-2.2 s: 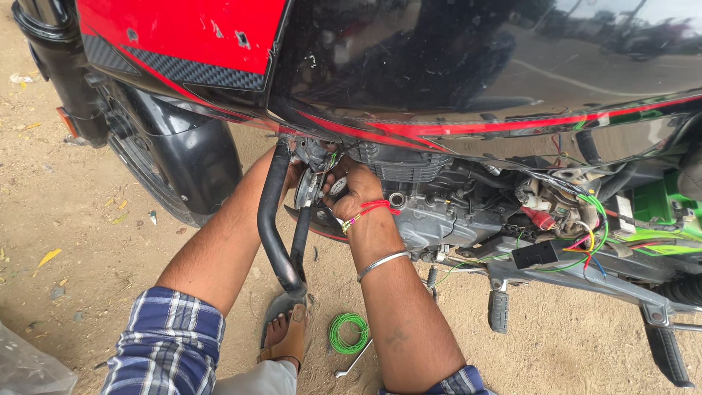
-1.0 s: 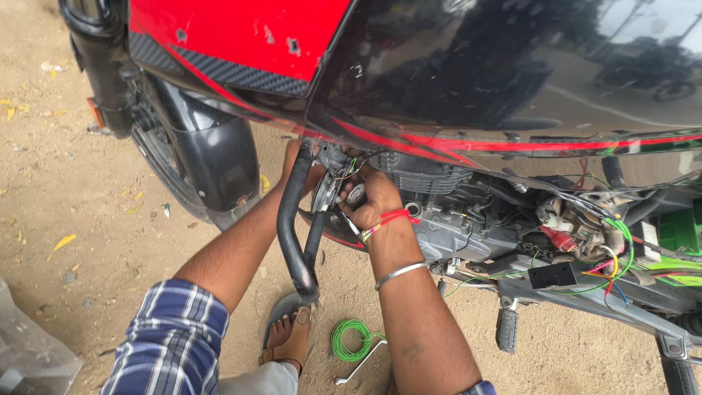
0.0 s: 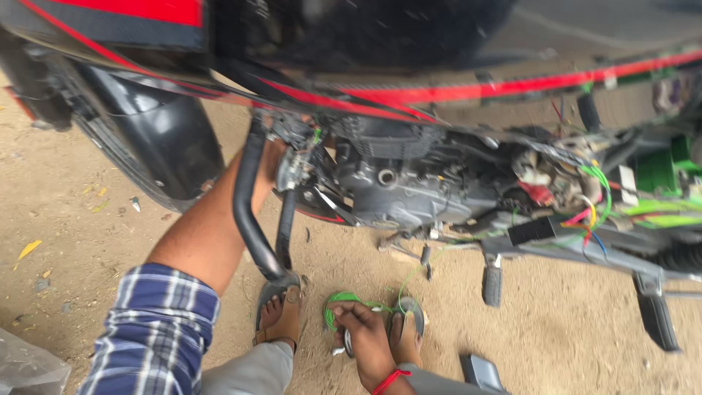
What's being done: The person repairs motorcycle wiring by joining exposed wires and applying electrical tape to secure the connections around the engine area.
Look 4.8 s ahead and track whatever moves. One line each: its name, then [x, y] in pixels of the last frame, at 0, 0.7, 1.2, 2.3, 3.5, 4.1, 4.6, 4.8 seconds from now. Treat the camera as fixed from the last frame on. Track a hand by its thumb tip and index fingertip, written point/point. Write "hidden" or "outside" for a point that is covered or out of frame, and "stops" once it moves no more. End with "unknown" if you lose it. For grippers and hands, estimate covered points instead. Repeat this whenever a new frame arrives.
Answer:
roll of black electrical tape: [348, 341] [353, 355] [347, 364] [343, 366] [351, 363] [577, 382] hidden hidden
left hand: [285, 122]/[313, 137] [278, 134]/[302, 147] [291, 129]/[311, 142] [302, 132]/[313, 141] [302, 132]/[310, 136] [315, 224]/[323, 206] [370, 151]/[354, 130] [387, 153]/[375, 122]
right hand: [340, 312]/[330, 309] [344, 325]/[333, 324] [335, 333]/[326, 334] [331, 336]/[324, 339] [345, 332]/[336, 331] [553, 393]/[537, 349] [504, 358]/[501, 328] [660, 272]/[681, 250]

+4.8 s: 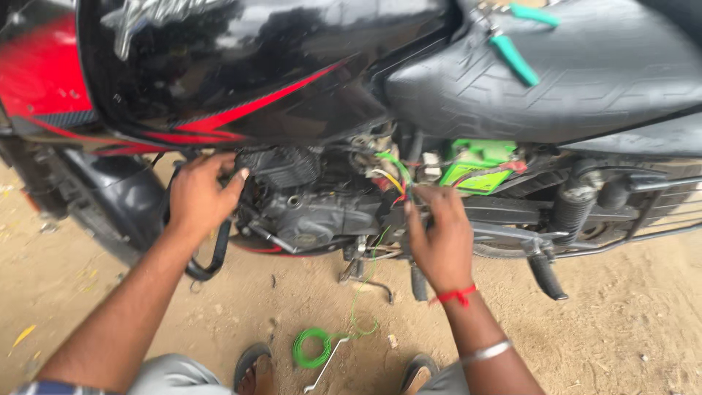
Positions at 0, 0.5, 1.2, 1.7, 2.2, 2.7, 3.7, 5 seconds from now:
pair of green wire leads: [398, 166] [394, 160] [402, 169] [399, 166] [397, 173] [425, 221] [445, 228] [379, 247]
left hand: [244, 173]/[233, 157] [356, 159]/[364, 160] [368, 159]/[378, 158] [370, 160]/[373, 167] [370, 168]/[373, 170] [384, 233]/[386, 240] [421, 212]/[426, 214] [380, 239]/[378, 239]
right hand: [410, 207]/[417, 191] [398, 174]/[405, 168] [404, 193]/[405, 184] [410, 180]/[407, 170] [408, 190]/[408, 189] [446, 251]/[439, 258] [334, 384]/[336, 387] unknown

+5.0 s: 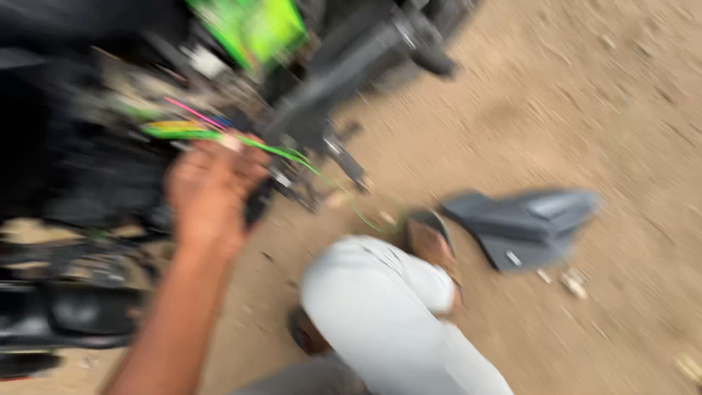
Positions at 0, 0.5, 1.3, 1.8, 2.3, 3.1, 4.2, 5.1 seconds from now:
teal-handled wire cutters: outside outside hidden [207, 172] [138, 159] [132, 137] [185, 163] [119, 88]
pair of green wire leads: [261, 146] [346, 147] [110, 34] [67, 81] [54, 73] [78, 84] [57, 79] [74, 118]
left hand: [232, 142]/[234, 143] [354, 150]/[365, 149] [125, 41]/[164, 27] outside/[43, 73] outside/[23, 81] [16, 75]/[49, 87] [33, 84]/[69, 91] [85, 136]/[96, 142]

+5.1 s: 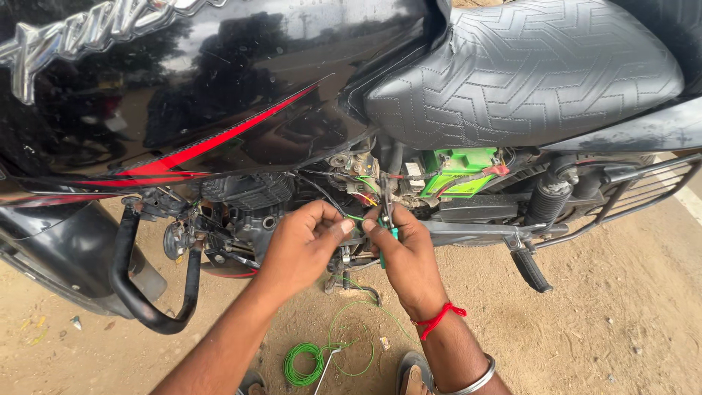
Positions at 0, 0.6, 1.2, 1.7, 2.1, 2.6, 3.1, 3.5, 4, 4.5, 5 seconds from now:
teal-handled wire cutters: [387, 222] [390, 215] [373, 232] [372, 233] [367, 239] [380, 235] [363, 235] [367, 236] [372, 241] [408, 216] [382, 331]
pair of green wire leads: [354, 218] [351, 221] [348, 197] [351, 199] [338, 207] [329, 208] [343, 201] [344, 201] [338, 211] [321, 211] [329, 225]
left hand: [348, 227]/[344, 229] [347, 223]/[350, 206] [343, 203]/[343, 199] [344, 205]/[345, 194] [358, 225]/[326, 216] [332, 213]/[331, 196] [335, 209]/[338, 201] [338, 208]/[341, 198] [356, 226]/[332, 209] [355, 208]/[319, 209] [328, 235]/[308, 223]
right hand: [364, 226]/[364, 228] [370, 220]/[368, 218] [369, 238]/[377, 200] [370, 245]/[377, 216] [356, 258]/[350, 244] [373, 247]/[379, 215] [360, 255]/[373, 214] [363, 254]/[375, 216] [367, 255]/[362, 240] [392, 230]/[394, 214] [371, 334]/[375, 311]

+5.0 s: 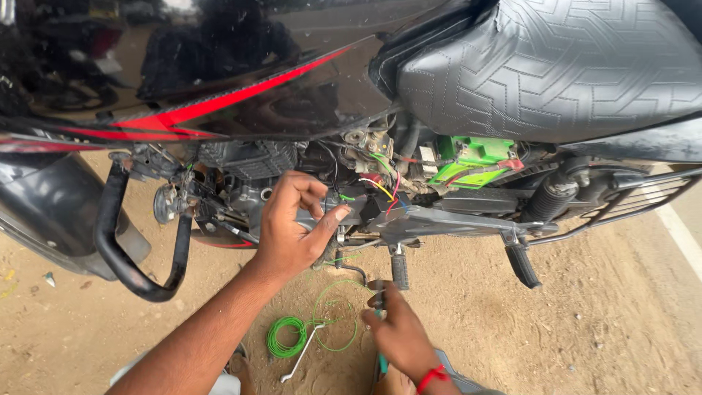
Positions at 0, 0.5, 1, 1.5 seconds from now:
teal-handled wire cutters: [380, 309] [342, 382] stops
pair of green wire leads: [343, 199] [332, 196] [345, 190] [355, 186]
left hand: [341, 209]/[322, 195] [328, 217]/[325, 193] [329, 195]/[331, 190] [348, 198]/[349, 191]
right hand: [368, 312]/[372, 289] [418, 200]/[414, 193] [364, 196]/[366, 186] [360, 198]/[361, 188]

